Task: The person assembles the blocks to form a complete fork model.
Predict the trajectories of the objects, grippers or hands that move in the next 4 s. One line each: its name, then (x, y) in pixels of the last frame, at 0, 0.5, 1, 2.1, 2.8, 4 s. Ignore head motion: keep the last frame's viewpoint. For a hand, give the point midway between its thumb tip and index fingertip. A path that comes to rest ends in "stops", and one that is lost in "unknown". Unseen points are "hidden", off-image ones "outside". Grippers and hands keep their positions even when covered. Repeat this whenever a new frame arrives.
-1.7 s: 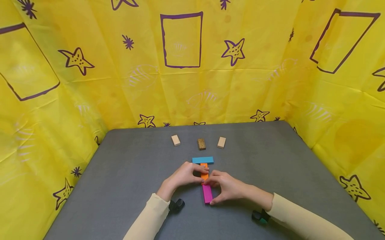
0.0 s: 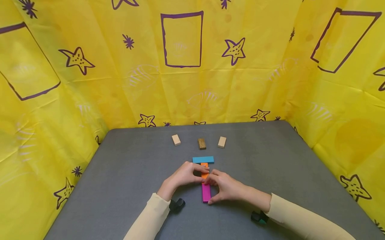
right hand: (204, 196) (205, 196) (205, 196) (215, 168) (220, 151) (222, 143)

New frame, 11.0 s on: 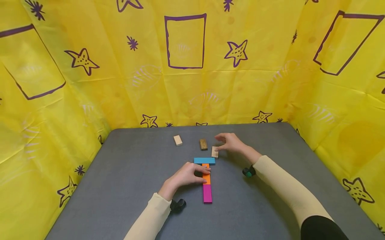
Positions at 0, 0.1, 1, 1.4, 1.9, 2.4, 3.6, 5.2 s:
right hand: (214, 144) (212, 144) (203, 143) (202, 144) (201, 145) (201, 145) (202, 144) (203, 149)

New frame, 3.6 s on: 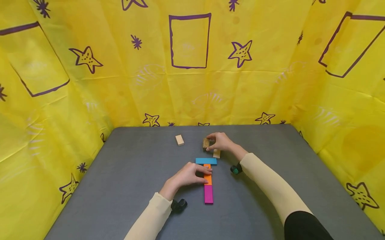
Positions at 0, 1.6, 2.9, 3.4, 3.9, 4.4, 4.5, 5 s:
dark brown wooden block: (206, 143) (207, 148) (206, 151) stops
right hand: (204, 144) (205, 150) (205, 153) stops

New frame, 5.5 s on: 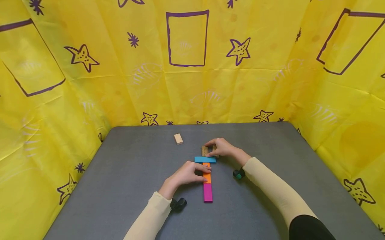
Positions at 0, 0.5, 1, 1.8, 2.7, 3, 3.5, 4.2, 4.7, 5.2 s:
left hand: (208, 178) (208, 178) (208, 178) (208, 178) (208, 178) (208, 179) (198, 156) (176, 140) stops
right hand: (204, 152) (204, 152) (204, 152) (207, 147) (211, 154) stops

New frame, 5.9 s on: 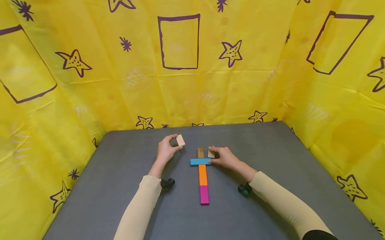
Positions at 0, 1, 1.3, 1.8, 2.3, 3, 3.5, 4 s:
light wooden block: (180, 141) (189, 150) (190, 151) (190, 153) (190, 154) (190, 153) (189, 154) hidden
left hand: (177, 141) (186, 150) (186, 152) (186, 153) stops

